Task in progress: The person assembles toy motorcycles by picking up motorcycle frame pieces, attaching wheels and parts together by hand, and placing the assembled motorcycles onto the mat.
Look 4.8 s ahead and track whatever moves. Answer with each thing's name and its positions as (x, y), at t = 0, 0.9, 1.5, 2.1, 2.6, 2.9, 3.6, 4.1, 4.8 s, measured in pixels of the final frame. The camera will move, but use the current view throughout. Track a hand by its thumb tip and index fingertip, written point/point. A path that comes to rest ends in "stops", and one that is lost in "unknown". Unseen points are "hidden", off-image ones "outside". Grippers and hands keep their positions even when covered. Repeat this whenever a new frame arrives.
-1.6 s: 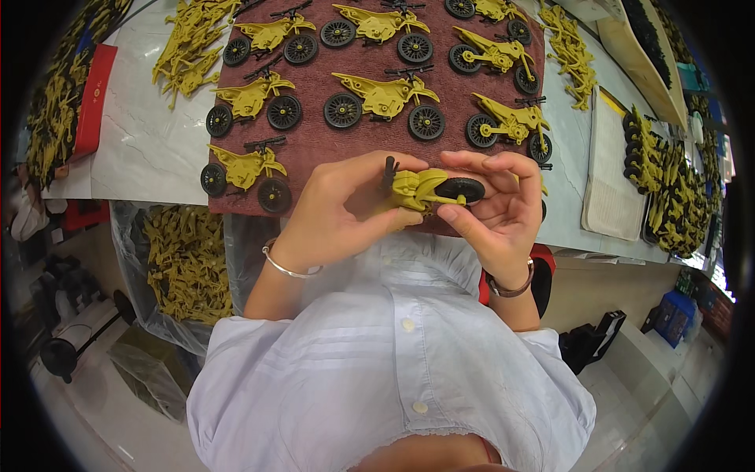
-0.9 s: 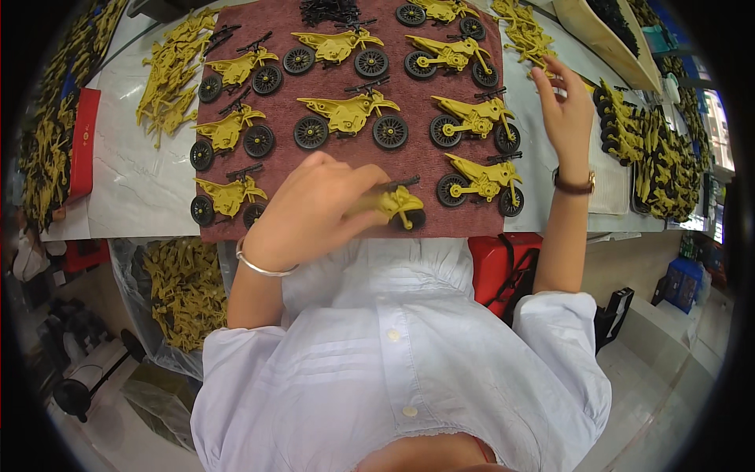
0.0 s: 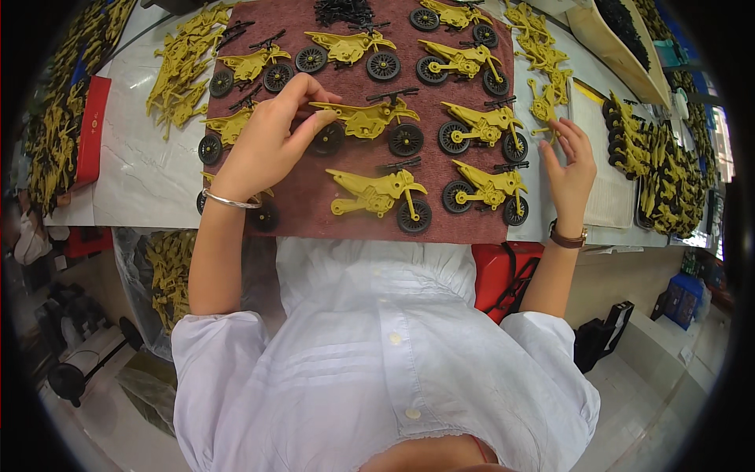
yellow toy motorcycle: (366, 120) (392, 165) (405, 176) (415, 184) (417, 160) (423, 147) (440, 164) stops
yellow motorcycle body half: (544, 106) (426, 137) (398, 164) (409, 177) hidden hidden hidden hidden hidden
left hand: (330, 116)/(324, 107) (333, 131)/(379, 134) (374, 162)/(391, 148) (388, 187)/(399, 158) (381, 181)/(382, 135) (390, 188)/(380, 144) (392, 195)/(387, 160) (395, 200)/(388, 159) (401, 196)/(394, 159)
right hand: (547, 143)/(553, 122) (469, 165)/(470, 139) (448, 186)/(439, 162) (440, 197)/(439, 158) (454, 167)/(447, 139) (455, 165)/(446, 134) (425, 194)/(425, 158) (417, 202)/(430, 163) (418, 192)/(420, 166)

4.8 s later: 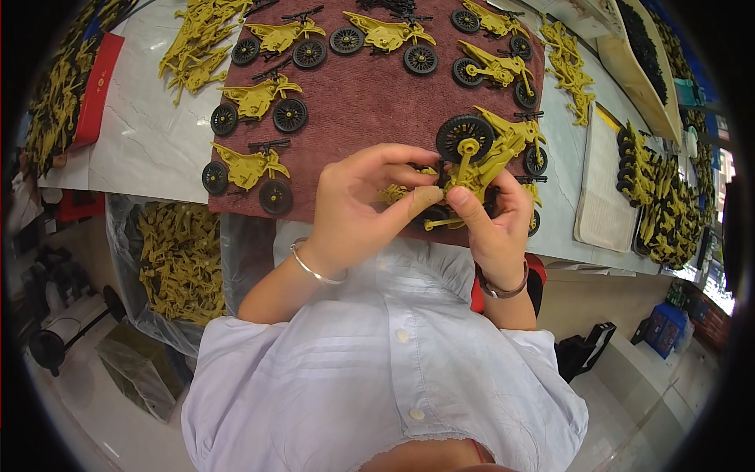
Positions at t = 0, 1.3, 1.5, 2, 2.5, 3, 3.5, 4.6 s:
yellow toy motorcycle: (475, 172) (440, 202) (444, 198) (445, 197) (451, 188) (446, 183) (442, 176) (389, 104)
left hand: (432, 197)/(431, 157) (429, 205)/(437, 177) (426, 198)/(429, 162) (421, 209)/(431, 180) (428, 206)/(436, 170) (436, 211)/(435, 154) (436, 207)/(440, 158) (403, 111)/(401, 69)
right hand: (450, 195)/(454, 168) (436, 224)/(439, 193) (437, 223)/(441, 186) (441, 222)/(454, 183) (461, 203)/(479, 170) (461, 215)/(486, 167) (464, 209)/(487, 173) (574, 107)/(588, 91)

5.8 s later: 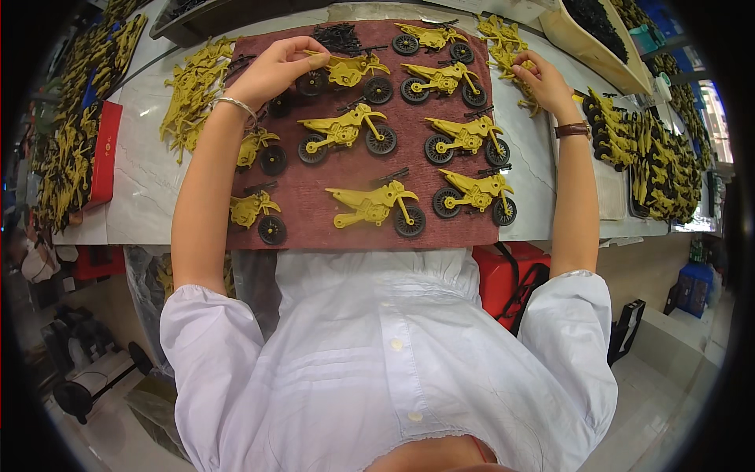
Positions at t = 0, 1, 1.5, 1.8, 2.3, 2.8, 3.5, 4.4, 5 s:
yellow toy motorcycle: (346, 71) (346, 150) (398, 175) (402, 181) (414, 184) (421, 190) (426, 166) (431, 172) (422, 171)
yellow motorcycle body half: (523, 73) (508, 113) (519, 108) (415, 162) (403, 170) (406, 182) hidden hidden hidden
left hand: (327, 62)/(325, 62) (294, 132)/(330, 129) (332, 144)/(384, 154) (378, 193)/(389, 153) (390, 183)/(400, 158) (399, 200)/(406, 169) (394, 200)/(396, 185) (395, 208)/(392, 196) (389, 188)/(389, 187)
right hand: (512, 71)/(516, 65) (527, 148)/(516, 126) (530, 130)/(537, 122) (463, 175)/(463, 150) unknown

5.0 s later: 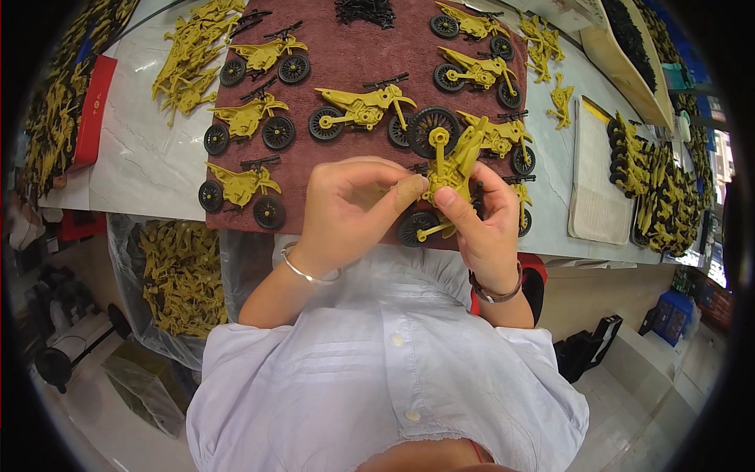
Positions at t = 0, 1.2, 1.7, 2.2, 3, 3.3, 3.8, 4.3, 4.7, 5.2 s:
yellow toy motorcycle: (452, 171) (439, 194) (453, 178) (382, 33) (382, 40) (372, 50) stops
yellow toy motorcycle: (474, 25) (474, 25) (474, 25) (474, 25) (474, 25) (474, 25) (481, 28) (499, 17) (468, 134) (455, 160)
yellow motorcycle body half: (562, 100) (562, 100) (562, 100) (563, 102) (551, 139) (548, 146) (547, 153) (570, 142) (478, 120) (448, 146)
left hand: (418, 188)/(418, 186) (408, 193)/(409, 150) (422, 198)/(443, 154) (384, 44)/(393, 21) (388, 57)/(406, 30) (399, 37)/(396, 8) (456, 17)/(447, 4) outside (419, 96)/(441, 91) (432, 156)/(442, 128)
right hand: (438, 195)/(438, 170) (450, 221)/(470, 177) (467, 209)/(498, 153) (553, 125)/(569, 107) (553, 160)/(566, 151) (554, 166)/(562, 160) (555, 173)/(562, 166) (574, 167)/(585, 157) (516, 154)/(533, 125) (488, 171)/(494, 141)

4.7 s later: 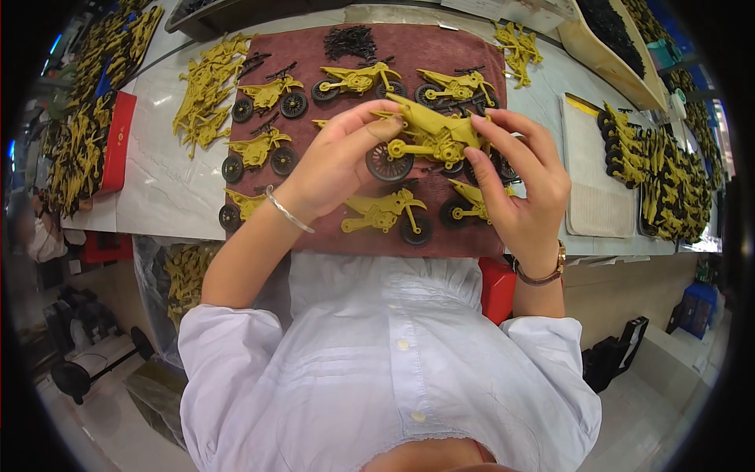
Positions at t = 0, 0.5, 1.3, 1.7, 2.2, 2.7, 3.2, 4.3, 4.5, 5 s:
yellow toy motorcycle: (431, 144) (422, 168) (416, 180) (432, 162) (433, 177) (428, 174) (429, 177) (428, 200) (412, 208) (417, 197)
yellow motorcycle body half: (439, 130) (417, 157) (409, 171) hidden hidden hidden hidden hidden hidden hidden
left hand: (386, 119)/(408, 110) (403, 167)/(412, 143) (395, 184)/(402, 154) (401, 194)/(398, 172) (399, 207)/(401, 195) (394, 197)/(398, 189) (397, 199)/(399, 196) (422, 223)/(405, 166) (419, 224)/(417, 188) (390, 204)/(378, 166)
right hand: (479, 154)/(485, 124) (458, 175)/(455, 146) (443, 187)/(444, 156) (440, 197)/(445, 153) (423, 200)/(423, 175) (420, 198)/(420, 173) (419, 202)/(422, 178) (424, 223)/(424, 195) (419, 232)/(420, 204) (432, 219)/(442, 175)

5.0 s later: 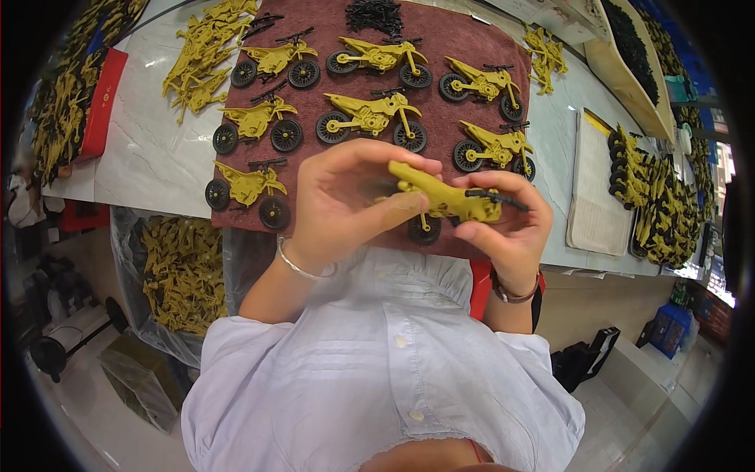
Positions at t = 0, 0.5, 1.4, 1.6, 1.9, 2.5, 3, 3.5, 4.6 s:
yellow toy motorcycle: (448, 201) (433, 194) (433, 210) (425, 204) (348, 146) (311, 91) (407, 68) (451, 32) (453, 32)
yellow toy motorcycle: (274, 60) (274, 60) (274, 60) (274, 60) (274, 60) (274, 60) (274, 60) (274, 60) (268, 31)
yellow motorcycle body half: hidden hidden hidden hidden hidden hidden (551, 64) (556, 95) (548, 143)
left hand: (418, 205)/(411, 160) (414, 224)/(423, 183) (436, 243)/(428, 193) (425, 237)/(422, 190) (324, 136)/(352, 114) (285, 91)/(326, 69) (414, 79)/(408, 52) (461, 20)/(448, 6) (230, 23)/(238, 20)
right hand: (458, 225)/(472, 178) (442, 226)/(472, 164) (448, 231)/(463, 192) (446, 241)/(479, 154) (447, 227)/(467, 165) (459, 42)/(468, 21) (546, 76)/(563, 63) (565, 109)/(572, 99) (555, 163)/(560, 160)

